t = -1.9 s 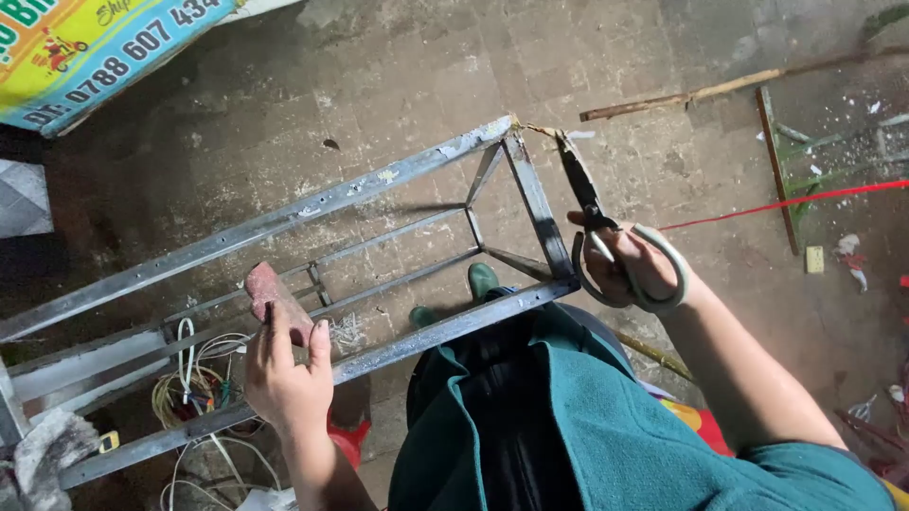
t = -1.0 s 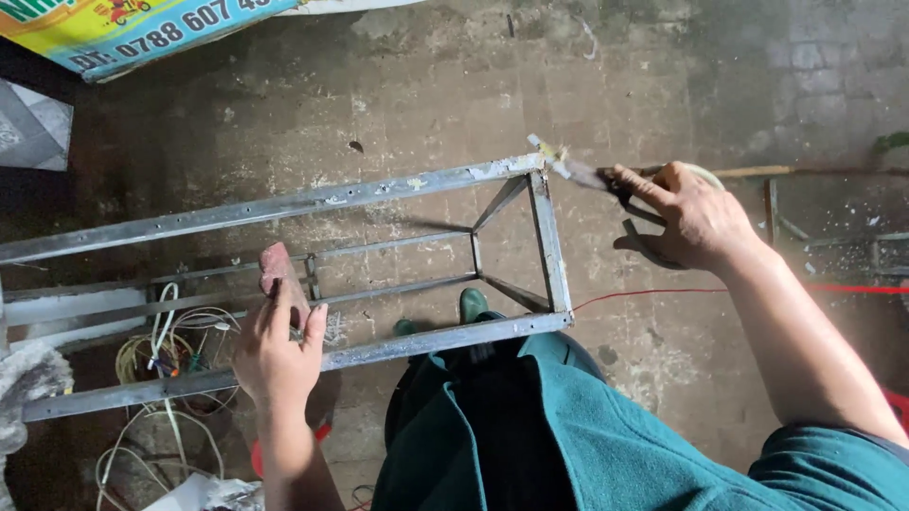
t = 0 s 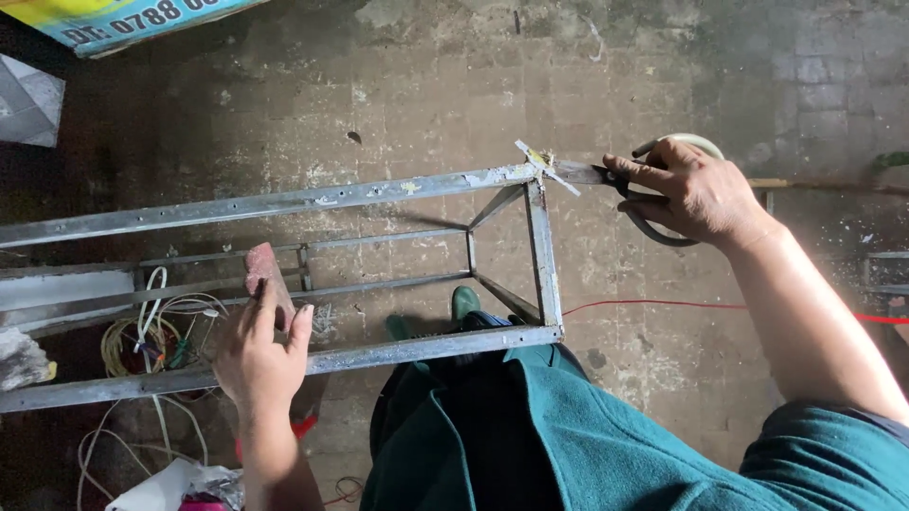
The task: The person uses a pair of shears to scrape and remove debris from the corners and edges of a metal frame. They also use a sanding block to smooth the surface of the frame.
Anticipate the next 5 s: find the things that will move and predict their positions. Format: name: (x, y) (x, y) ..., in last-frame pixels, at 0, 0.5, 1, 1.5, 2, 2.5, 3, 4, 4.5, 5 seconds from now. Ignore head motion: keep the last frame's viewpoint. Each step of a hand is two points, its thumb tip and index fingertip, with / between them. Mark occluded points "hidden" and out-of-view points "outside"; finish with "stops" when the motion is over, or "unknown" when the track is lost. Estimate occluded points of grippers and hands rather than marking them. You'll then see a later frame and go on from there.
large shears with pale loop handles: (628, 180) (626, 181) (612, 189) (596, 208) (430, 373) (292, 472) (279, 478) (636, 225) (641, 172) (629, 167)
reddish folded sandpaper: (268, 280) (269, 281) (266, 279) (258, 279) (189, 323) (130, 444) (45, 501) (80, 447) (274, 287) (283, 272)
strip of white and yellow tape debris: (543, 163) (536, 159) (544, 141) (525, 150) (339, 365) (218, 473) (141, 485) hidden hidden hidden
left hand: (307, 308)/(273, 285) (307, 309)/(273, 284) (309, 308)/(275, 285) (298, 303)/(269, 284) (178, 397)/(180, 327) (244, 496)/(123, 473) (173, 495)/(128, 495) (173, 462)/(81, 480) (313, 330)/(265, 308) (327, 299)/(283, 281)
right hand: (627, 203)/(610, 160) (626, 203)/(607, 162) (610, 213)/(605, 177) (598, 236)/(590, 197) (422, 388)/(398, 349) outside/(284, 463) outside/(277, 467) (635, 252)/(635, 206) (654, 193)/(629, 155) (637, 187)/(616, 152)

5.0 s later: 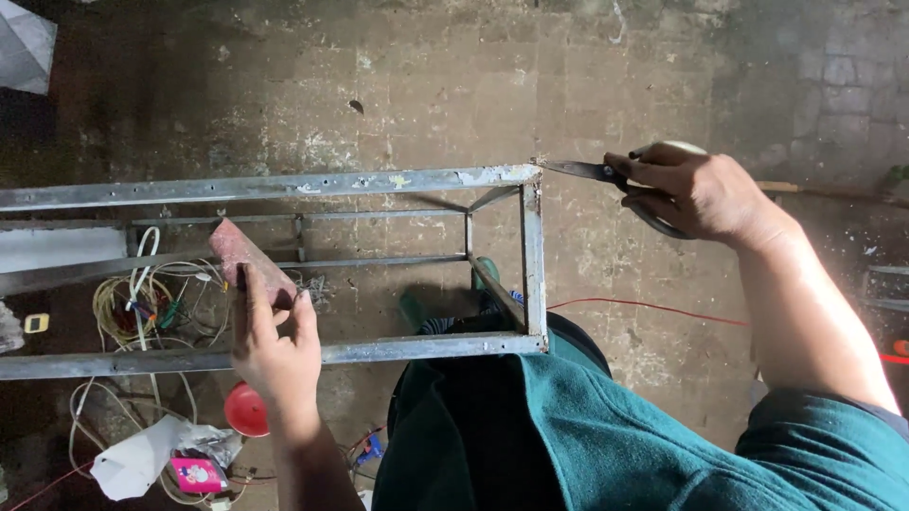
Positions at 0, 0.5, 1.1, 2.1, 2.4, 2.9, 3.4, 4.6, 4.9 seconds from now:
large shears with pale loop handles: (622, 177) (604, 195) (582, 199) (572, 189) (572, 197) (583, 184) (584, 182) (554, 194) (567, 194)
right hand: (628, 199)/(610, 161) (614, 241)/(591, 164) (585, 228)/(575, 175) (571, 211)/(561, 164) (581, 221)/(568, 179) (595, 231)/(572, 155) (604, 221)/(574, 161) (558, 200)/(536, 179) (577, 241)/(559, 151)

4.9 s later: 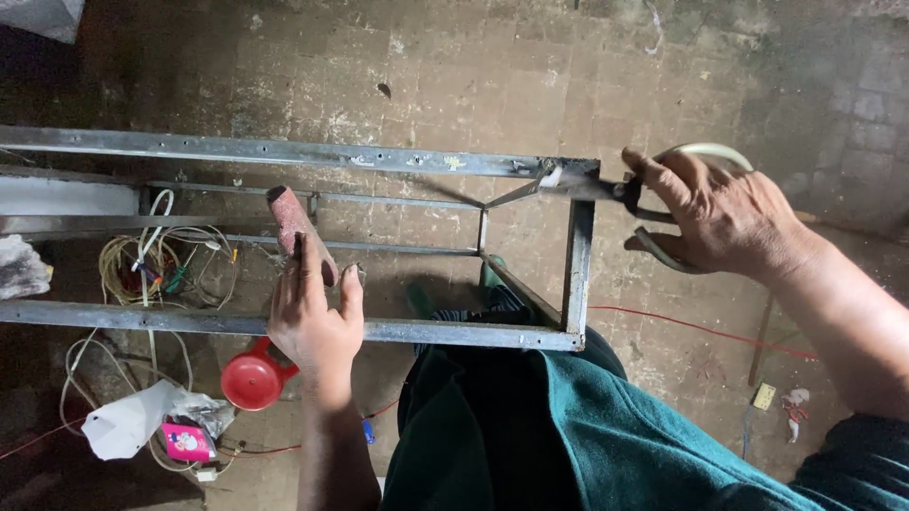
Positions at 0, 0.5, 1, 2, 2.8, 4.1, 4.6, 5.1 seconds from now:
large shears with pale loop handles: (632, 194) (623, 184) (618, 197) (375, 270) (451, 293) (142, 293) stops
reddish folded sandpaper: (300, 233) (299, 234) (298, 234) (396, 216) (494, 243) (526, 143) (521, 160) (586, 332)
left hand: (349, 267)/(309, 238) (348, 267)/(310, 239) (347, 267)/(309, 240) (344, 269)/(357, 226) (429, 293)/(450, 251) (92, 298)/(122, 268) (104, 294)/(136, 264) (91, 294)/(124, 266)
right hand: (633, 244)/(634, 150) (628, 201)/(616, 159) (626, 216)/(616, 173) (523, 215)/(521, 152) (471, 246)/(471, 216) (508, 155)/(480, 171) (506, 182)/(513, 143) (598, 364)/(578, 339)

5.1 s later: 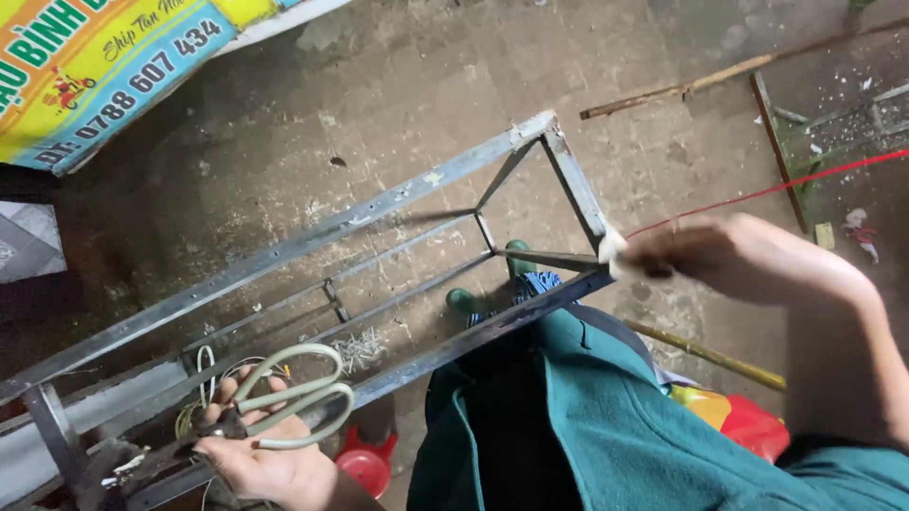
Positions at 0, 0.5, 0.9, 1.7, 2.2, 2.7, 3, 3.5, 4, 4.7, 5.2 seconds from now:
large shears with pale loop handles: (241, 422) (286, 393) (496, 321) (565, 292) (543, 175) (525, 155) (523, 149) (506, 178) (519, 164) (515, 190) (504, 189)
reddish folded sandpaper: (625, 253) (667, 239) (504, 279) (474, 235) (328, 316) (325, 307) (331, 297) (325, 297) (332, 295) (324, 296) (335, 292)
left hand: (206, 446)/(218, 410) (225, 420)/(253, 378) (452, 298)/(503, 297) (506, 277)/(495, 247) (389, 334)/(351, 321) (396, 322)/(351, 304) (412, 311)/(356, 295) (410, 310)/(351, 292) (412, 311)/(355, 293) (410, 310)/(348, 292) (413, 312)/(359, 292)
right hand: (651, 272)/(622, 263) (682, 256)/(659, 236) (517, 328)/(504, 254) (644, 363)/(539, 254) (581, 219)/(540, 157) (560, 195)/(527, 148) (543, 175)/(520, 143) (528, 204)/(495, 162) (540, 184)/(512, 154) (536, 219)/(509, 173) (523, 217)/(498, 177)

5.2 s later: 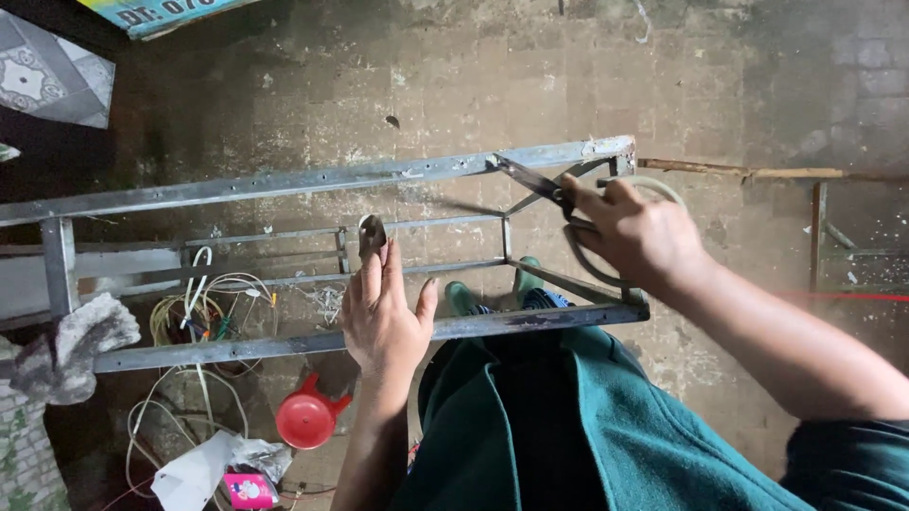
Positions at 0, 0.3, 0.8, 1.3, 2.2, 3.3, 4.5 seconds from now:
large shears with pale loop handles: (565, 200) (567, 207) (568, 215) (638, 232) (615, 251) (480, 216) (470, 229)
reddish folded sandpaper: (372, 236) (368, 236) (375, 237) (309, 197) (324, 154) (327, 148) (325, 147)
left hand: (436, 282)/(394, 244) (436, 280)/(391, 242) (437, 282)/(397, 246) (336, 232)/(335, 214) (330, 161)/(348, 162) (341, 177)/(351, 162) (339, 175)/(351, 161)
right hand: (573, 233)/(565, 186) (578, 240)/(572, 190) (577, 247)/(570, 198) (621, 255)/(642, 199) (607, 269)/(624, 232) (501, 225)/(479, 188) (487, 205)/(446, 246)

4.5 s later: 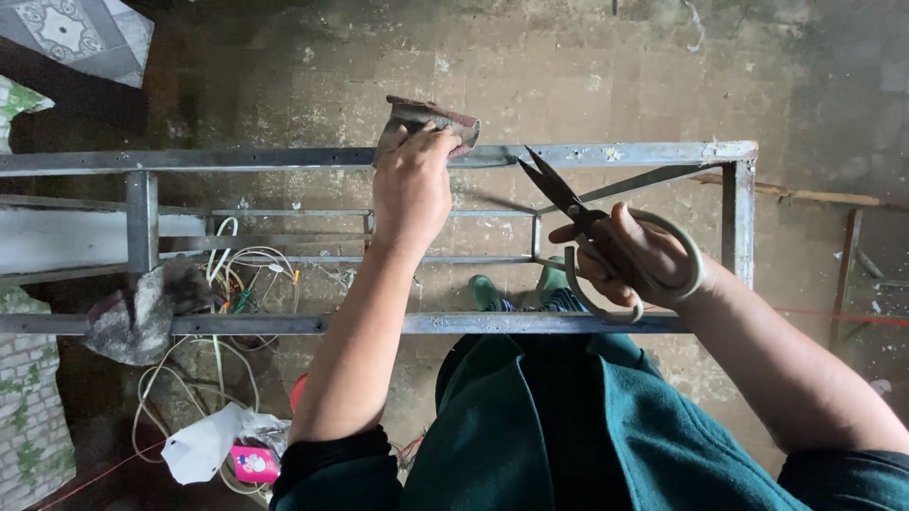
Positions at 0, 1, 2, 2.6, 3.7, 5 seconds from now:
large shears with pale loop handles: (589, 224) (565, 239) (648, 246) (651, 247) (655, 243) (672, 237)
right hand: (619, 200)/(554, 240) (596, 220)/(539, 245) (676, 244)/(617, 262) (679, 241)/(638, 277) (684, 233)/(627, 266) (703, 217)/(650, 243)

